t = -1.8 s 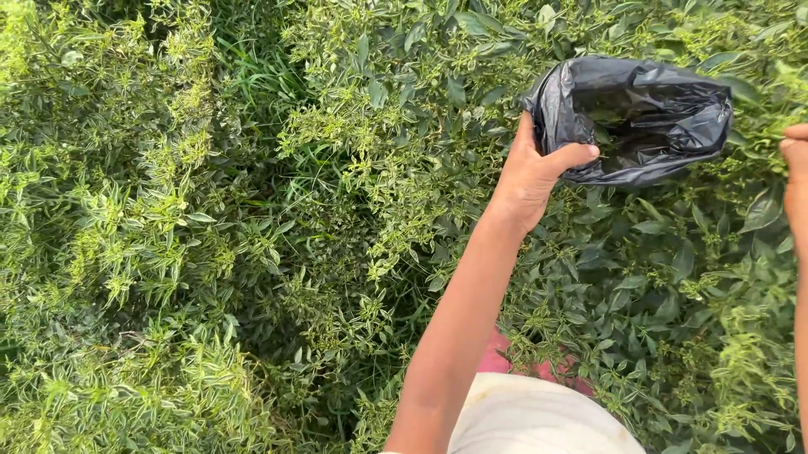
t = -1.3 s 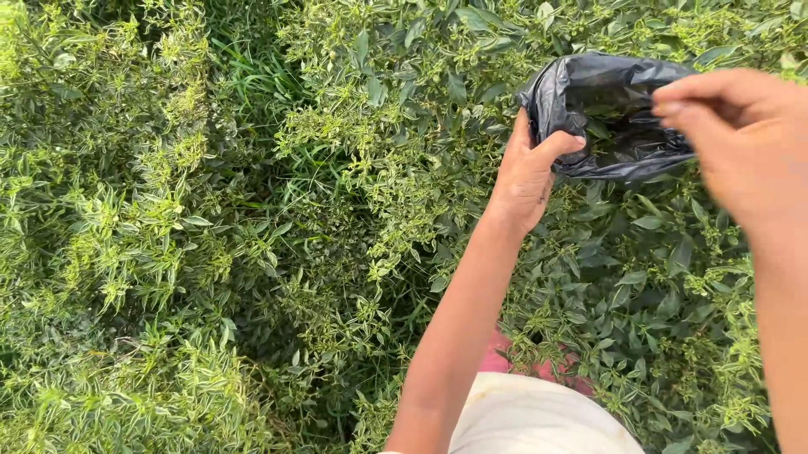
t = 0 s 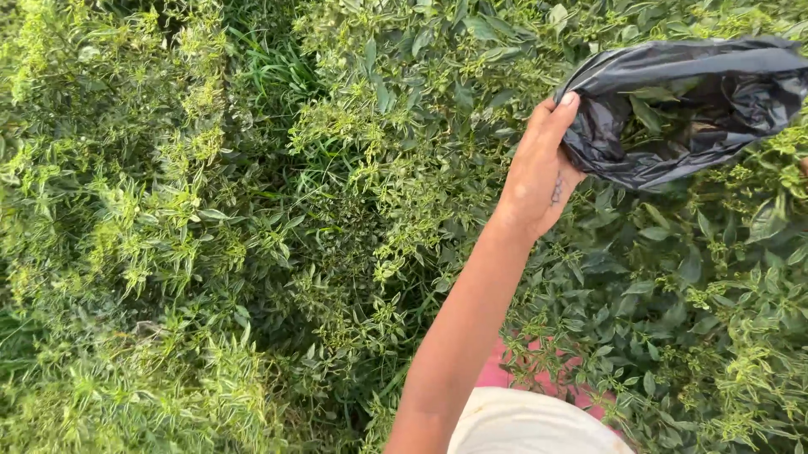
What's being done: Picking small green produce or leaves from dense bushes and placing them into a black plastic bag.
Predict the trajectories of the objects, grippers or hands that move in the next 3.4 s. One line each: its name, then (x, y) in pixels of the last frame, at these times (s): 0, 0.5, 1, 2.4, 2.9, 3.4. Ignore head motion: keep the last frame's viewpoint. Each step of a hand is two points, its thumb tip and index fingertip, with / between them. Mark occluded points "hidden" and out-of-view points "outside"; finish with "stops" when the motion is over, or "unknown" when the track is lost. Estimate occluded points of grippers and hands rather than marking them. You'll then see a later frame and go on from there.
black plastic bag: (682, 111) (659, 93) (655, 92) (645, 94) (652, 67) (637, 59)
left hand: (569, 100)/(583, 92) (582, 119)/(551, 83) (566, 106)/(568, 87) (558, 111)/(563, 92) (551, 94)/(557, 70) (536, 92)/(542, 70)

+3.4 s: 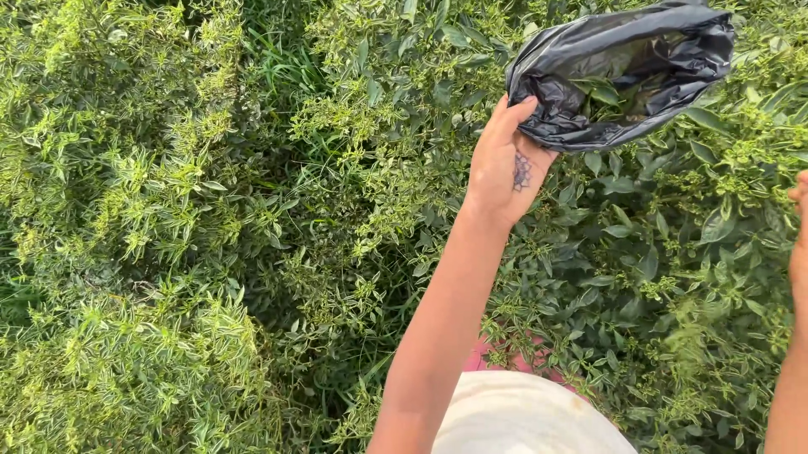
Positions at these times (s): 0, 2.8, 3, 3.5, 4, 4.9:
black plastic bag: (617, 77) (580, 151) (584, 146) (586, 136) (575, 136) (586, 130)
left hand: (527, 101)/(534, 82) (508, 177)/(513, 156) (512, 176)/(517, 154) (509, 169)/(515, 148) (504, 169)/(509, 146) (508, 160)/(512, 142)

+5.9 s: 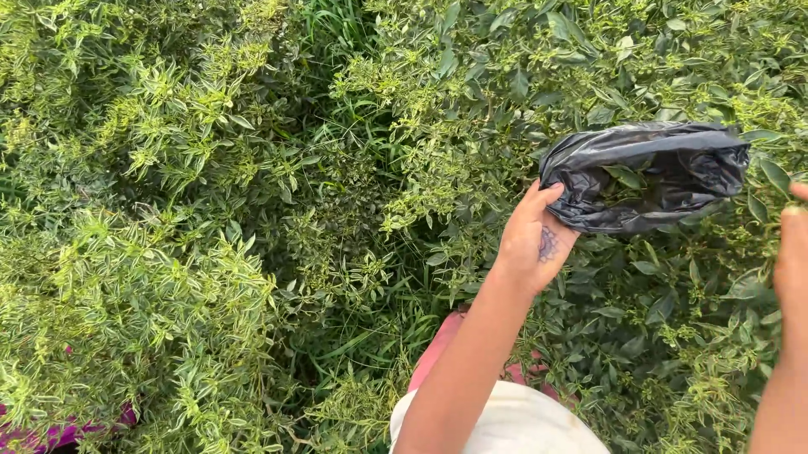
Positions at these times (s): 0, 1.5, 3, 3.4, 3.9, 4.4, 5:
black plastic bag: (643, 177) (686, 167) (571, 180) stops
left hand: (557, 185)/(567, 166) (576, 190)/(565, 141) (514, 202)/(508, 186) (514, 203)/(512, 175) (518, 201)/(512, 165) (518, 210)/(544, 193) (527, 219)/(510, 154)

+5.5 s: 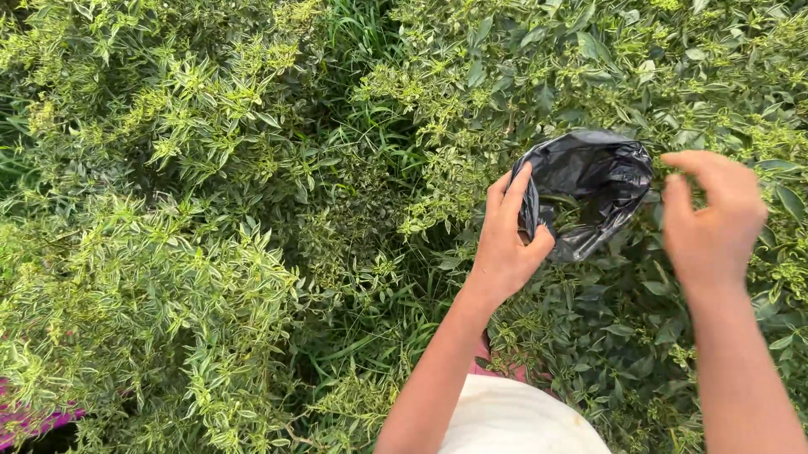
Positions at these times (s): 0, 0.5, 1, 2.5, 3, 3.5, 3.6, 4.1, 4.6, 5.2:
black plastic bag: (585, 192) (586, 196) (586, 189) (583, 196) (627, 207) (702, 180) (712, 176) (707, 183) (704, 182) (698, 193)
left hand: (542, 230)/(526, 164) (544, 231)/(528, 166) (543, 231)/(529, 167) (541, 232)/(527, 169) (568, 239)/(564, 168) (515, 187)/(507, 150) (473, 169)/(460, 134) (462, 168)/(461, 155) (671, 192)/(675, 170) (462, 130)/(456, 106)
right hand: (667, 181)/(661, 168) (709, 209)/(703, 199) (565, 223)/(551, 206) (585, 214)/(576, 199) (667, 215)/(674, 209) unknown

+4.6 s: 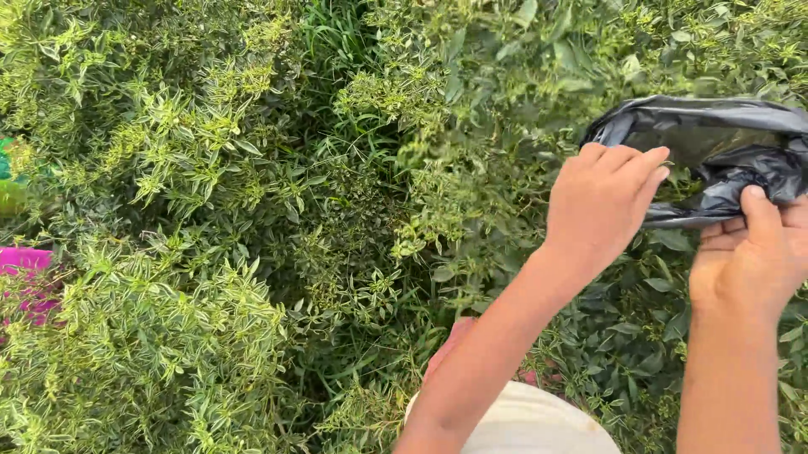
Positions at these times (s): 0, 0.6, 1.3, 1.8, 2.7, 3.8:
black plastic bag: (701, 159) (695, 171) (702, 152) (721, 160) (723, 155) (701, 161)
left hand: (664, 177)/(666, 153) (443, 129)/(433, 104) (555, 131)/(563, 112) (557, 94)/(552, 56) (631, 129)/(636, 115) (601, 94)/(608, 71)
right hand: (753, 192)/(775, 177) (749, 199)/(771, 184) (765, 185)/(785, 176) (794, 194)/(805, 185) (786, 191)/(797, 182) (759, 191)/(778, 179)

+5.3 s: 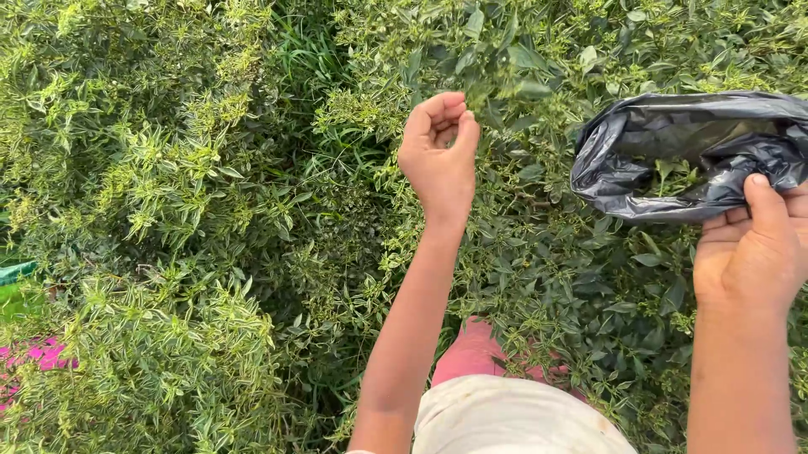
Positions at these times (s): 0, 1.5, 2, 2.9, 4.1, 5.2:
black plastic bag: (689, 155) (561, 172) (546, 164) (537, 175) (534, 180) (509, 171)
left hand: (473, 113)/(462, 98) (497, 214)/(507, 166) (487, 213)/(470, 146) (488, 216)/(467, 145) (491, 216)/(464, 152) (475, 214)/(444, 153)
right hand: (756, 181)/(779, 168) (611, 186)/(621, 171) (605, 173)/(609, 154) (670, 88)/(674, 73) (661, 99)/(670, 91) (552, 87)/(548, 79)

